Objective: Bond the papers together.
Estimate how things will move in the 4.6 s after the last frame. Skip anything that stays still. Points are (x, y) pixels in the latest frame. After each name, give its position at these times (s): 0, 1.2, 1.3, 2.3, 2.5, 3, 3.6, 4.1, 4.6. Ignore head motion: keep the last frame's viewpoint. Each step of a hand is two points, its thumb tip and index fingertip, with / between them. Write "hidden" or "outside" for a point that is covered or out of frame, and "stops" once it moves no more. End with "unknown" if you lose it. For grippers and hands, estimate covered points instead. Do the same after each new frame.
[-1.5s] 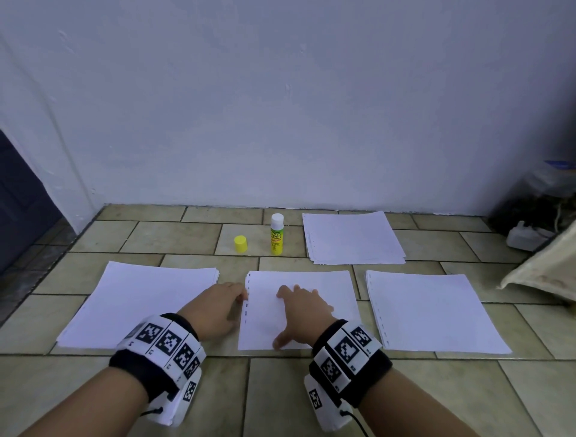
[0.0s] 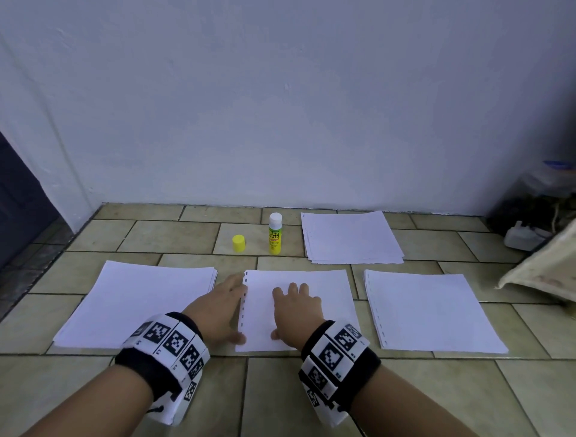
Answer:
white perforated paper sheet: (299, 310) (290, 322) (291, 322) (290, 335) (291, 336) (292, 345) (295, 316) (294, 321) (286, 339)
left hand: (249, 336)/(250, 284) (266, 310)/(262, 292) (275, 321)/(280, 294) (268, 330)/(255, 276) (265, 332)/(255, 277) (248, 325)/(256, 294) (245, 330)/(243, 281) (246, 336)/(240, 291) (273, 334)/(267, 313)
right hand: (274, 329)/(283, 294) (318, 312)/(327, 282) (319, 308)/(323, 288) (298, 303)/(286, 278) (304, 297)/(312, 276) (271, 319)/(279, 305) (253, 327)/(246, 284) (314, 314)/(325, 283) (296, 314)/(301, 288)

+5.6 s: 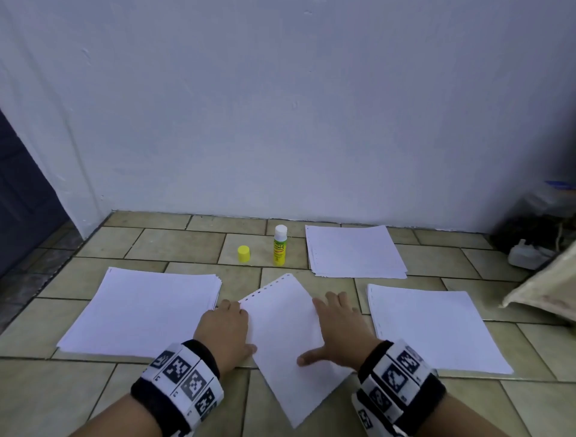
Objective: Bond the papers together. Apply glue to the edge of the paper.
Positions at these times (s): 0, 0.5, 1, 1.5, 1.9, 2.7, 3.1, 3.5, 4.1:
white perforated paper sheet: (292, 342) (283, 328) (283, 327) (283, 327) (291, 323) (359, 244) (353, 249) stops
left hand: (257, 336)/(244, 312) (251, 347)/(248, 282) (253, 347)/(244, 285) (252, 347)/(243, 285) (257, 362)/(243, 284) (248, 358)/(245, 285) stops
right hand: (296, 361)/(316, 301) (319, 368)/(325, 286) (317, 366)/(327, 281) (313, 318)/(319, 290) (336, 335)/(331, 278) (396, 256)/(388, 211) (388, 257)/(374, 237) (380, 262)/(374, 244) (343, 369)/(371, 295)

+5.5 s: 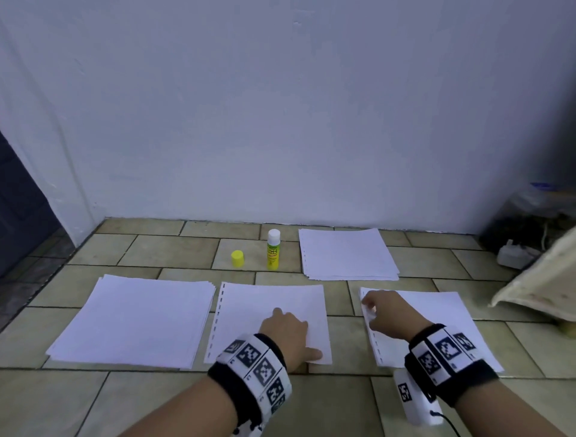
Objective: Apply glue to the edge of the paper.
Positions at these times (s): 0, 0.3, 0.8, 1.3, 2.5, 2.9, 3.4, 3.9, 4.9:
white perforated paper sheet: (271, 323) (272, 321) (277, 323) (275, 322) (277, 322) (276, 322) (287, 354) (298, 340) (295, 341)
yellow glue stick: (274, 250) (274, 250) (274, 249) (321, 260) (327, 291) (328, 329) (359, 279) (337, 281) (338, 330)
left hand: (318, 349)/(297, 333) (292, 351)/(303, 312) (296, 355)/(296, 311) (296, 354)/(301, 305) (299, 357)/(302, 305) (294, 354)/(298, 309) (295, 352)/(290, 309) (300, 353)/(285, 308) (293, 353)/(289, 297)
right hand: (374, 317)/(362, 302) (361, 306)/(366, 308) (270, 250)/(282, 232) (310, 261)/(312, 253) (319, 296)/(325, 285) (318, 335)/(322, 324) (355, 280)/(360, 273) (335, 281)/(336, 272) (336, 333)/(329, 322)

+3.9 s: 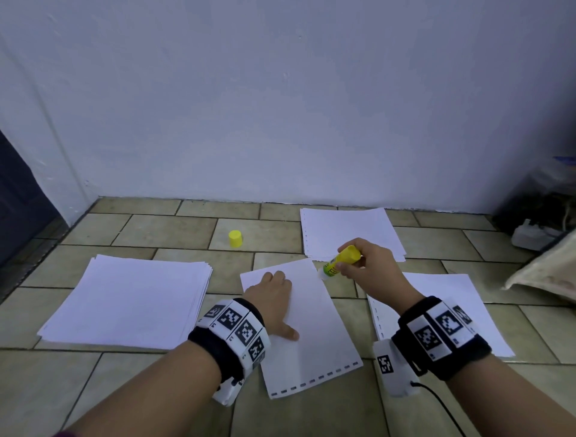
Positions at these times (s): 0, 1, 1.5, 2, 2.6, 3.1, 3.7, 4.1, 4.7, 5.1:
white perforated paper sheet: (297, 323) (294, 324) (295, 329) (277, 319) (278, 318) (279, 324) (296, 319) (296, 320) (297, 321) (300, 316)
yellow glue stick: (339, 262) (339, 313) (351, 277) (347, 258) (317, 259) (348, 291) (316, 251) (301, 254) (361, 309) (355, 224)
left hand: (299, 336)/(285, 290) (292, 336)/(289, 279) (285, 326)/(275, 286) (288, 325)/(286, 287) (287, 334)/(290, 283) (279, 323)/(294, 288) (285, 333)/(273, 280) (285, 331)/(275, 270) (279, 319)/(277, 282) (268, 314)/(267, 282)
right hand: (337, 263)/(338, 253) (337, 317)/(329, 305) (346, 272)/(354, 268) (345, 254)/(350, 251) (315, 261)/(312, 249) (346, 290)/(340, 279) (317, 251)/(312, 240) (299, 255)/(297, 244) (356, 313)/(348, 299) (366, 216)/(355, 225)

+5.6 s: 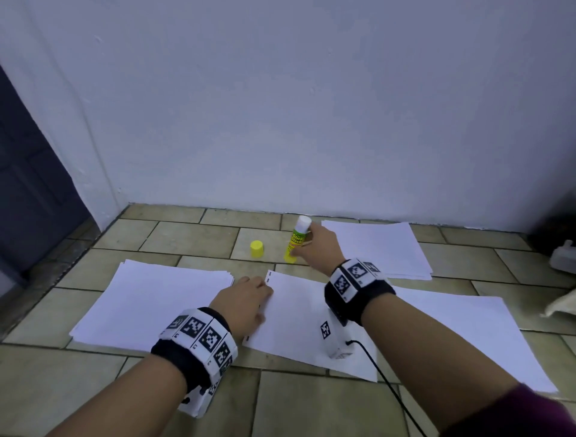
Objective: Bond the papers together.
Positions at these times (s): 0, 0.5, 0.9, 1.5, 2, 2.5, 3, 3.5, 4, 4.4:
white perforated paper sheet: (466, 335) (466, 335) (466, 335) (474, 340) (473, 333) (334, 322) (328, 321) stops
yellow glue stick: (297, 239) (282, 239) stops
left hand: (264, 309)/(274, 287) (264, 308)/(273, 282) (260, 311)/(270, 289) (273, 335)/(275, 294) (268, 336)/(275, 294) (272, 339)/(275, 297) (273, 340)/(274, 297) (273, 340)/(274, 295) (272, 340)/(271, 296) (264, 338)/(265, 297)
right hand: (293, 251)/(298, 237) (282, 256)/(294, 231) (389, 314)/(406, 283) (422, 333)/(433, 319) (410, 283)/(414, 288) (283, 320)/(303, 307) (278, 312)/(298, 302) (279, 310)/(300, 301) (277, 314)/(298, 292) (274, 323)/(294, 305)

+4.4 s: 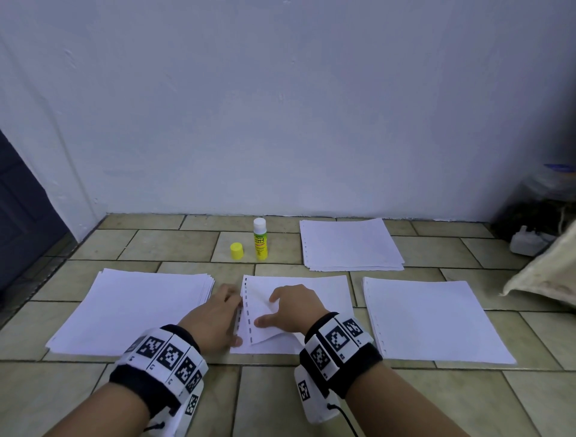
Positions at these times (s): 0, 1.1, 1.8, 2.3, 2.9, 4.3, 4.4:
white perforated paper sheet: (297, 310) (294, 314) (292, 315) (291, 342) (282, 350) (292, 334) (291, 332)
left hand: (246, 335)/(246, 296) (243, 332)/(251, 285) (242, 332)/(250, 282) (276, 328)/(265, 299) (260, 331)/(256, 299) (255, 343)/(257, 307) (252, 342)/(253, 302)
right hand: (254, 319)/(274, 302) (272, 330)/(275, 290) (315, 302)/(329, 282) (325, 308)/(327, 297) (284, 320)/(285, 297) (253, 331)/(266, 297) (251, 335)/(260, 301)

